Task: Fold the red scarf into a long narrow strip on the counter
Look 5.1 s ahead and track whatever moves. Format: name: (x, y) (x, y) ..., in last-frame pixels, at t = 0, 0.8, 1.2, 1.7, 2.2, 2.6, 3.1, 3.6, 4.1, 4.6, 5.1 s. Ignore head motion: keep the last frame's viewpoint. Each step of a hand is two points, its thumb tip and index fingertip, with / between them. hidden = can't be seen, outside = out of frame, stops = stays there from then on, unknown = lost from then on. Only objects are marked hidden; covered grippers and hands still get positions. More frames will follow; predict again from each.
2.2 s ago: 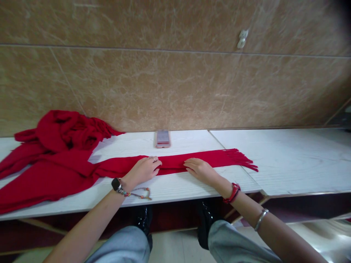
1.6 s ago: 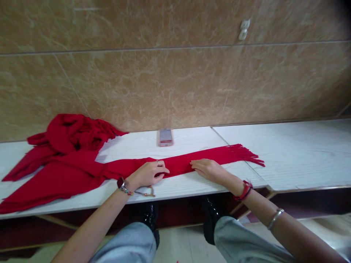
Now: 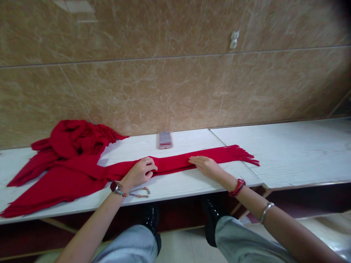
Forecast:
red fringed scarf: (131, 166) (132, 167) (134, 169) (136, 169) (136, 171) stops
left hand: (152, 170)/(158, 172) (151, 175)/(156, 181) (166, 174)/(168, 174) (173, 175)/(176, 170) (171, 173)/(174, 173) (173, 178)/(176, 179) (173, 182)/(176, 183) (173, 178)/(181, 171) stops
right hand: (196, 163)/(187, 162) (198, 168)/(188, 168) (194, 171)/(186, 168) (192, 169)/(186, 167) (190, 169)/(184, 169) (192, 174)/(185, 173) (193, 175)/(184, 175) (192, 178)/(186, 165) (229, 159)/(225, 155) (205, 162)/(199, 157) (231, 148)/(230, 143)

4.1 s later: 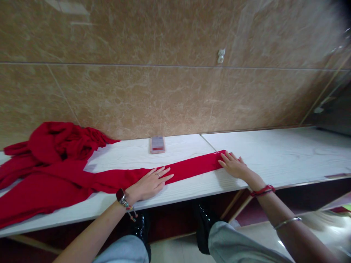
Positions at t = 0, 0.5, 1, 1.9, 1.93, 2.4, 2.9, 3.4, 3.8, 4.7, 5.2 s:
red fringed scarf: (129, 178) (128, 177) (128, 178) (133, 171) (133, 171) (128, 173) (123, 172) (122, 172) (119, 171) (115, 171) (121, 172)
left hand: (164, 183)/(174, 176) (164, 184)/(174, 177) (164, 183)/(174, 177) (160, 179)/(165, 171) (158, 178)/(164, 170) (154, 175)/(156, 167) (146, 174)/(152, 170) (141, 174)/(158, 169) (147, 166)/(151, 164) (134, 167)/(145, 166) (138, 185)/(149, 174)
right hand: (219, 163)/(215, 159) (196, 166)/(191, 162) (220, 153)/(220, 148) (195, 165)/(190, 158) (197, 164)/(191, 157) (200, 162)/(194, 156) (199, 162)/(194, 157) (188, 167)/(178, 163) (186, 160)/(181, 160) (188, 162)/(181, 161) (186, 171)/(180, 168)

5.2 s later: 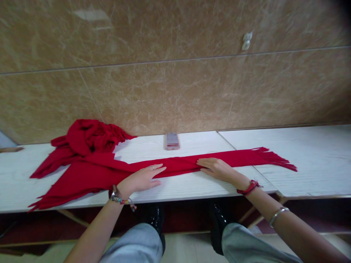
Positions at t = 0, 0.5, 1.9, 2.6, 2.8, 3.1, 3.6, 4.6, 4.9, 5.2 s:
red fringed scarf: (140, 165) (149, 170) (153, 170) (153, 171) (142, 171) (146, 171) stops
left hand: (155, 179)/(165, 169) (142, 167)/(152, 165) (139, 175)/(149, 176) (143, 178)/(150, 178) (171, 167)/(173, 162) (178, 175)/(176, 165) (182, 172)/(181, 162) unknown
right hand: (203, 168)/(196, 165) (205, 164)/(197, 161) (202, 170)/(193, 168) (202, 174)/(193, 171) (195, 171)/(188, 163) (194, 172)/(188, 163) (191, 169)/(186, 161) (223, 152)/(222, 144) (187, 170)/(183, 161) (210, 162)/(206, 156)

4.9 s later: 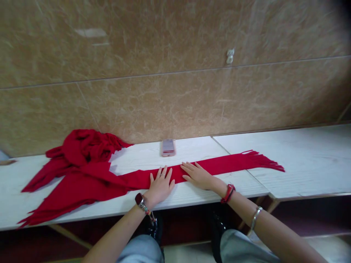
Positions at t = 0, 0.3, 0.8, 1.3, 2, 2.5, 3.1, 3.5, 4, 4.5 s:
red fringed scarf: (140, 179) (142, 179) (142, 179) (143, 179) (143, 179) (144, 179) (133, 177) (135, 176) stops
left hand: (173, 181)/(171, 170) (173, 180)/(171, 170) (173, 181)/(172, 170) (173, 180)/(171, 170) (173, 181)/(171, 170) (173, 180)/(171, 170) (156, 174)/(160, 174) (156, 178)/(161, 180) (154, 179)/(162, 181) (157, 176)/(166, 176)
right hand: (182, 177)/(178, 167) (205, 167)/(201, 161) (243, 158)/(237, 155) (218, 158)/(214, 153) (210, 169)/(204, 162) (209, 166)/(205, 158) (188, 179)/(185, 167) (192, 175)/(186, 171) (197, 175)/(187, 174) (198, 174)/(188, 172)

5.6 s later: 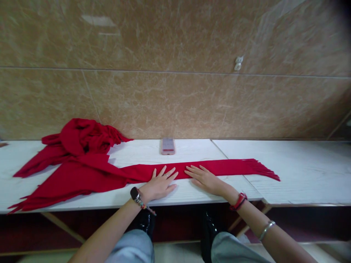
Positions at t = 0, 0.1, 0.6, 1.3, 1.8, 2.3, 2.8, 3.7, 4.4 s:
left hand: (177, 187)/(179, 174) (176, 187)/(179, 174) (174, 183)/(178, 172) (173, 183)/(177, 172) (173, 182)/(175, 171) (173, 182)/(175, 172) (174, 183)/(175, 171) (160, 176)/(159, 167) (159, 177)/(159, 168)
right hand: (193, 181)/(185, 172) (192, 181)/(185, 171) (194, 178)/(192, 167) (227, 162)/(224, 155) (215, 168)/(209, 162) (247, 163)/(241, 160) (189, 172)/(185, 164) (184, 176)/(180, 167) (176, 178)/(172, 168)

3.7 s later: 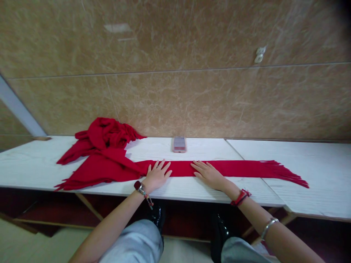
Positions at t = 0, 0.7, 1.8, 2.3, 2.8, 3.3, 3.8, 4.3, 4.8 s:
red fringed scarf: (148, 167) (148, 168) (158, 163) (159, 164) (158, 165) (158, 165) (158, 165) (164, 167) (173, 165)
left hand: (171, 172)/(170, 163) (170, 172)/(170, 164) (216, 161)/(213, 161) (222, 161)/(216, 161) (222, 159)/(222, 160) (223, 159)/(223, 160) (224, 154)/(223, 155) (253, 144)/(255, 145) (268, 156)/(268, 158)
right hand: (194, 173)/(190, 165) (186, 175)/(183, 165) (229, 174)/(226, 174) (229, 170)/(229, 172) (230, 171)/(227, 172) (230, 170)/(228, 172) (232, 166)/(227, 165) (266, 162)/(257, 149) (283, 170)/(272, 159)

